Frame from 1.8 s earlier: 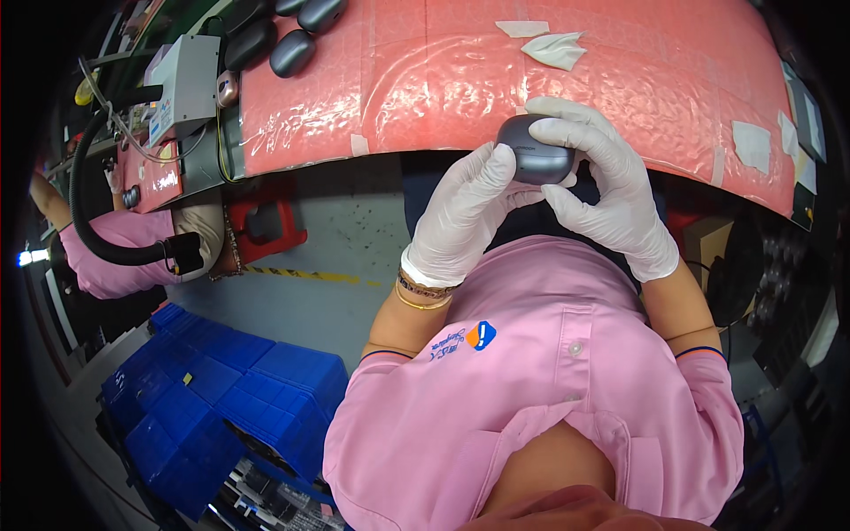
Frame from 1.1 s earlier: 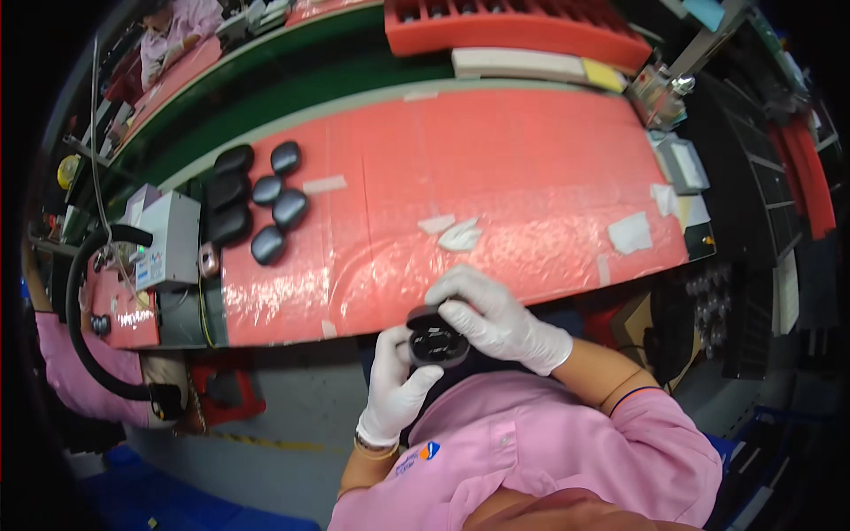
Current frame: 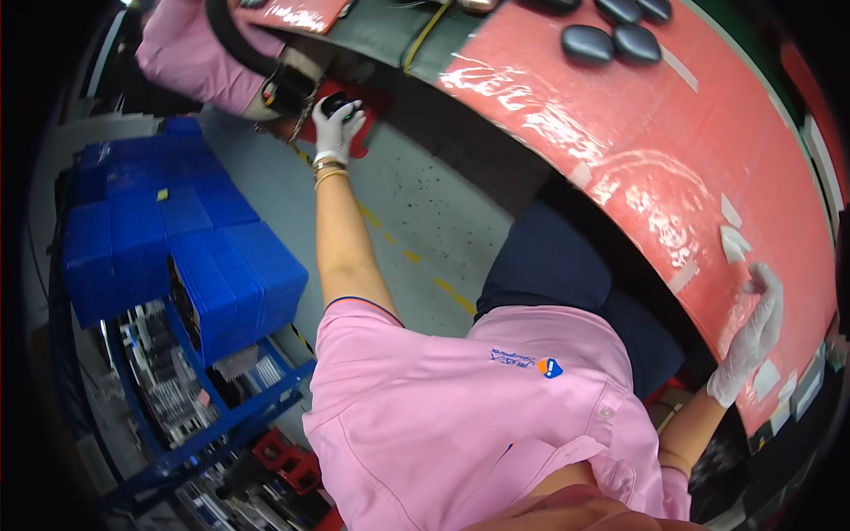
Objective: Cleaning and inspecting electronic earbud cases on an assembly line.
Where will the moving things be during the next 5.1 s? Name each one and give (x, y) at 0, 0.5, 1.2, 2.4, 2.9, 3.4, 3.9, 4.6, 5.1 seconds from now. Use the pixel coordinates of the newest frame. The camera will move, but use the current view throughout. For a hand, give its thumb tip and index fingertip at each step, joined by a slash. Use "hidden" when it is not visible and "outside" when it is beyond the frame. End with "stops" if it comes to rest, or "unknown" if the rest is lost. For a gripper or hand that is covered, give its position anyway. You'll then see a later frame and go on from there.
dark grey earbud case: (337, 105) (436, 133) (712, 249) (725, 260) (716, 262) (714, 245) (703, 229) (712, 240) (707, 242)
small white wiping cloth: (734, 243) (734, 243) hidden hidden (719, 243) (768, 254) (733, 257) (705, 251) (741, 270)
left hand: (349, 108)/(329, 100) (432, 166)/(444, 103) (715, 278)/(717, 220) (728, 274)/(727, 253) (725, 280)/(720, 260) (711, 286)/(724, 217) (691, 267)/(719, 187) (688, 276)/(730, 221) (690, 279)/(724, 210)
right hand: (766, 287)/(756, 267) (750, 263)/(749, 240) unknown

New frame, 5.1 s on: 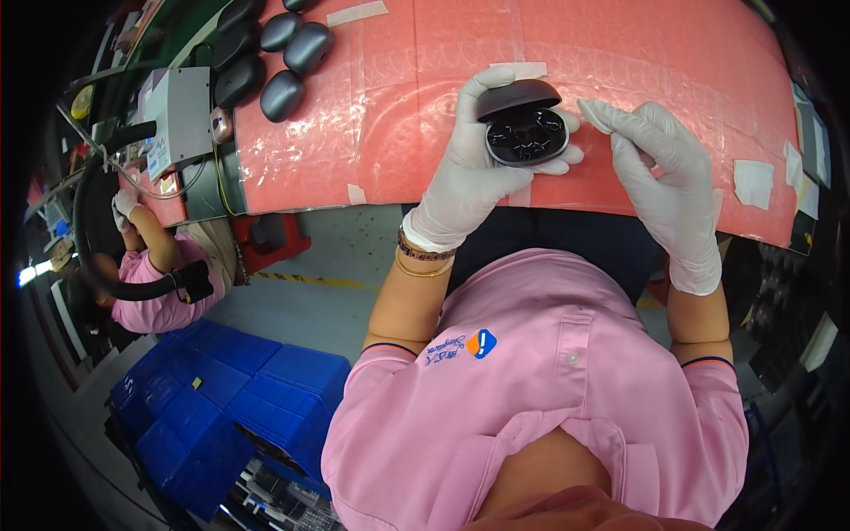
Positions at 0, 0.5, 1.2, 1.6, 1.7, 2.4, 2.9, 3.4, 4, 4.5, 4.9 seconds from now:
dark grey earbud case: (523, 125) (522, 121) (529, 129) (528, 127) (527, 127) (533, 131) (528, 129) (528, 129) (540, 128) (540, 132) (533, 125)
small white wiping cloth: (594, 114) (528, 126) (584, 119) (584, 123) (582, 123) (563, 125) (574, 123) (576, 126) (575, 136) (615, 121) (628, 119)
left hand: (536, 178)/(516, 74) (536, 171)/(513, 77) (532, 177)/(514, 82) (524, 179)/(513, 82) (527, 178)/(513, 81) (533, 172)/(521, 85) (530, 182)/(513, 80) (529, 184)/(518, 82) (532, 185)/(544, 79) (540, 193)/(542, 85) (538, 181)/(525, 74)
right hand: (619, 145)/(592, 110) (570, 167)/(535, 118) (617, 153)/(584, 109) (612, 157)/(586, 114) (608, 159)/(584, 116) (604, 159)/(570, 119) (614, 159)/(581, 116) (613, 159)/(582, 120) (612, 160)/(578, 127) (649, 151)/(621, 115) (566, 117)/(548, 91)

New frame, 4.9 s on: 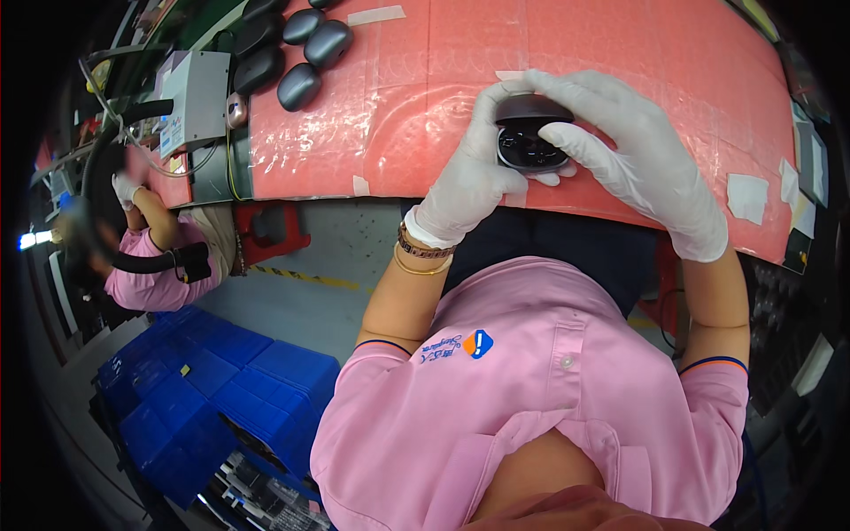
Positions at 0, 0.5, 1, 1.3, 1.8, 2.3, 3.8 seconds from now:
dark grey earbud case: (533, 133) (590, 46) stops
dark grey earbud case: (299, 86) (301, 89) (483, 126) (513, 112) (514, 111) (524, 126) (516, 132)
small white wiping cloth: (623, 132) (638, 131) (638, 131) (638, 131) hidden hidden (525, 127)
left hand: (533, 185)/(528, 85) (320, 97)/(276, 89) (484, 151)/(485, 119) (514, 155)/(511, 128) (509, 148)/(511, 125) (529, 164)/(498, 87) (540, 172)/(493, 95)
right hand: (561, 124)/(547, 99) (602, 21)/outside (517, 148)/(483, 95) (536, 103)/(510, 82) (541, 74)/(509, 91) (538, 72)/(506, 105) (552, 173)/(533, 120)

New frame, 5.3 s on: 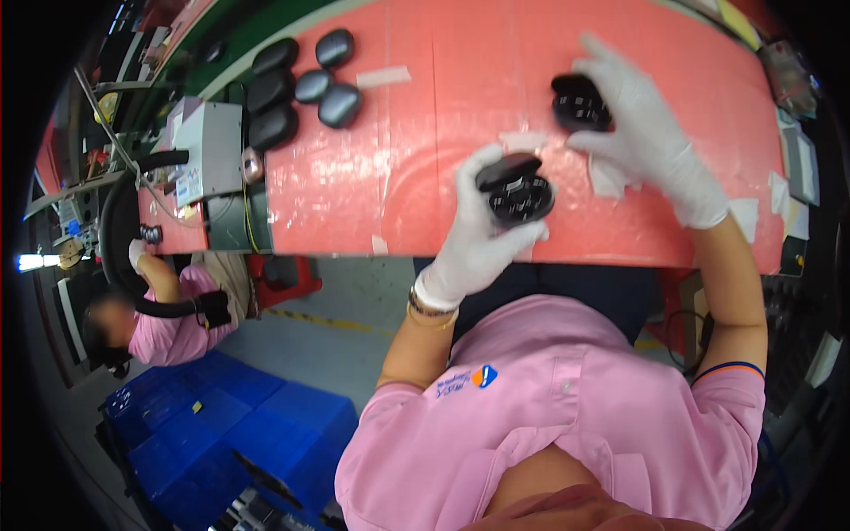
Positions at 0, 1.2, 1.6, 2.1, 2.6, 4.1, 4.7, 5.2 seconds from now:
dark grey earbud case: (515, 190) (352, 169) (519, 95) (511, 96) (503, 97) (273, 284) (537, 191) (528, 195)
dark grey earbud case: hidden (208, 56) (208, 56) (234, 39) (281, 14) hidden (376, 74) (376, 74)
small white wiping cloth: (607, 179) (607, 179) (607, 179) (607, 179) (607, 179) (607, 179) (600, 169) (539, 186)
left hand: (532, 232)/(492, 151) (396, 171)/(332, 148) (505, 127)/(517, 73) (559, 140)/(569, 121) (515, 131)/(504, 62) (277, 304)/(274, 276) (539, 208)/(545, 156) (540, 217)/(545, 164)

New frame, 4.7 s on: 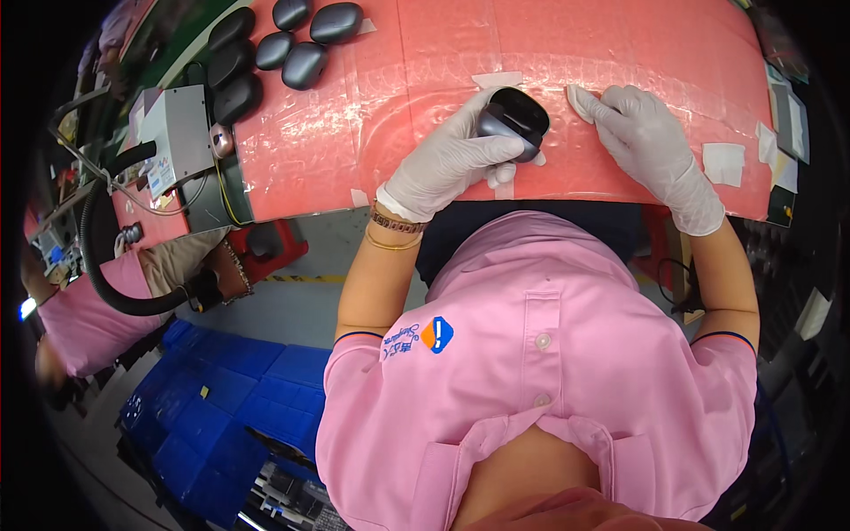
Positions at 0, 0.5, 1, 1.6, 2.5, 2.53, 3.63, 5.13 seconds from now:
dark grey earbud case: (514, 125) (505, 129) (504, 122) (499, 108) (495, 116) (495, 116) (502, 124) (498, 118)
small white wiping cloth: (579, 102) (517, 121) (541, 56) (485, 125) (546, 112) (546, 112) (546, 127) (498, 150)
left hand: (517, 142)/(521, 90) (519, 151)/(521, 98) (513, 150)/(519, 98) (515, 157)/(491, 72) (504, 156)/(482, 75) (504, 155)/(481, 75) (502, 163)/(494, 81) (519, 145)/(484, 91)
right hand: (604, 123)/(578, 94) (549, 132)/(529, 118) (570, 78)/(534, 50) (523, 145)/(488, 117) (577, 133)/(545, 103) (574, 134)/(544, 104) (565, 132)/(541, 126) (522, 175)/(496, 137)

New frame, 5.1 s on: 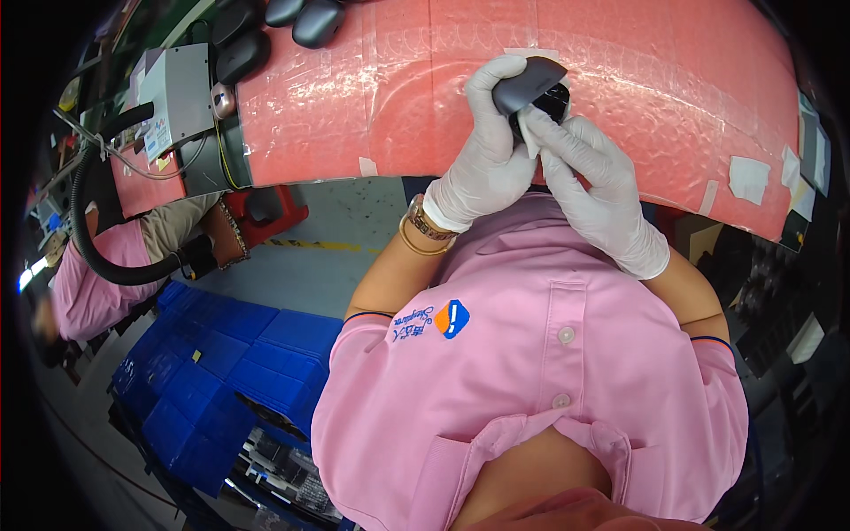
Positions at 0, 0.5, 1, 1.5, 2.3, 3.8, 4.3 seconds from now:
dark grey earbud case: (533, 96) (541, 91) (538, 102) (548, 105) (560, 99) (632, 64) (775, 64)
small white wiping cloth: (530, 130) (555, 149) (593, 102) (606, 116) (584, 80) (583, 58) (583, 58)
left hand: (551, 128)/(521, 65) (568, 153)/(525, 46) (540, 168)/(539, 50) (546, 175)/(549, 54) (536, 103)/(547, 72) outside outside
right hand: (550, 160)/(528, 117) (585, 157)/(555, 136) (617, 136)/(588, 98) (626, 131)/(612, 88) (587, 105)/(565, 58) (644, 100)/(628, 32) (767, 79)/(781, 68)

